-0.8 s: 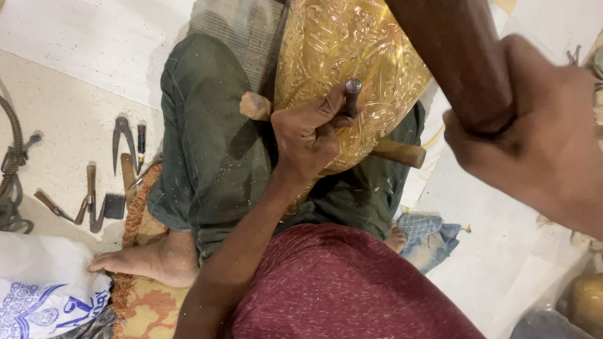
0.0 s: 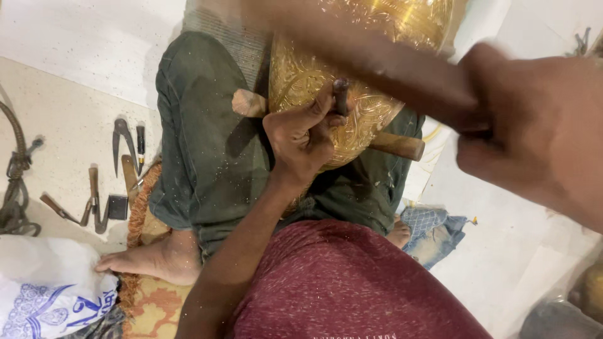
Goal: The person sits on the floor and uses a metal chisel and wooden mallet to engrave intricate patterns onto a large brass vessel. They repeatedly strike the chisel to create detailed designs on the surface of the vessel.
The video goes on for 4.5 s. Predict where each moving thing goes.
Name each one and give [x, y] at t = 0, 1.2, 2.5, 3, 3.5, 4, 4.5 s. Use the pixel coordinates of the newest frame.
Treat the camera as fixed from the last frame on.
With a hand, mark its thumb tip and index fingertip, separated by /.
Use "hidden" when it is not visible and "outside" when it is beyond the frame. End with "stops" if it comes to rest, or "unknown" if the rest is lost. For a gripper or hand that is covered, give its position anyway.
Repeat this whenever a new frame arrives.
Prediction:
long dark wooden mallet stick: [353, 55] [282, 33] [285, 73] [285, 97] [296, 109] [310, 131] [309, 142]
small metal chisel: [340, 99] [313, 121] hidden hidden hidden hidden hidden
left hand: [328, 110]/[336, 85] [299, 130]/[316, 98] [291, 138]/[307, 114] [293, 143]/[302, 120] [296, 145]/[306, 114] [292, 144]/[291, 141] [299, 149]/[301, 154]
right hand: [455, 126]/[469, 91] [413, 122]/[417, 83] [404, 134]/[405, 102] [400, 143]/[395, 105] [394, 141]/[398, 119] [393, 161]/[395, 129] [394, 166]/[397, 146]

